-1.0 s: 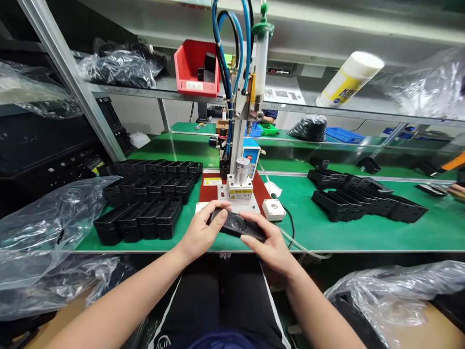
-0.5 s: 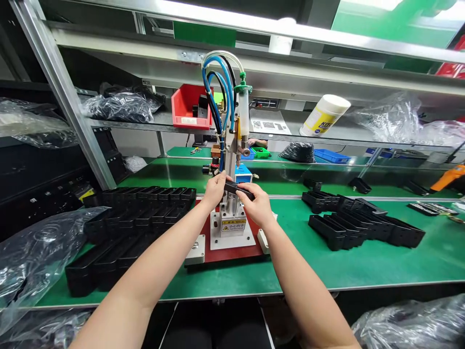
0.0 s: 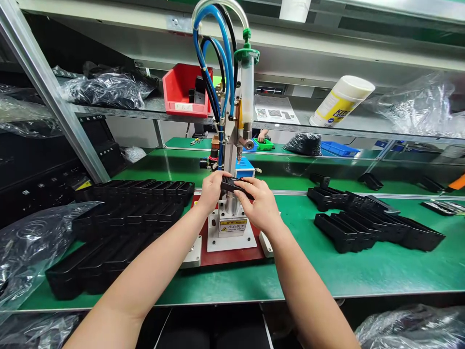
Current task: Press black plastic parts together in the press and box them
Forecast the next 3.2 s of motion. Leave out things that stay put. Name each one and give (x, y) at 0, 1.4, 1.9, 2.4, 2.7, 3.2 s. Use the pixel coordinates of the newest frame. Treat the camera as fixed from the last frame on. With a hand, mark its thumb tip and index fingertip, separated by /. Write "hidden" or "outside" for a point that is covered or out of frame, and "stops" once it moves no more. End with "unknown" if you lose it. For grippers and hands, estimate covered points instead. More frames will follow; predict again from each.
small black ring: hidden hidden hidden (93, 231) (225, 182) hidden
left hand: (223, 174)/(230, 178) outside outside (89, 250)/(91, 244) (221, 190)/(224, 190) (245, 199)/(245, 181)

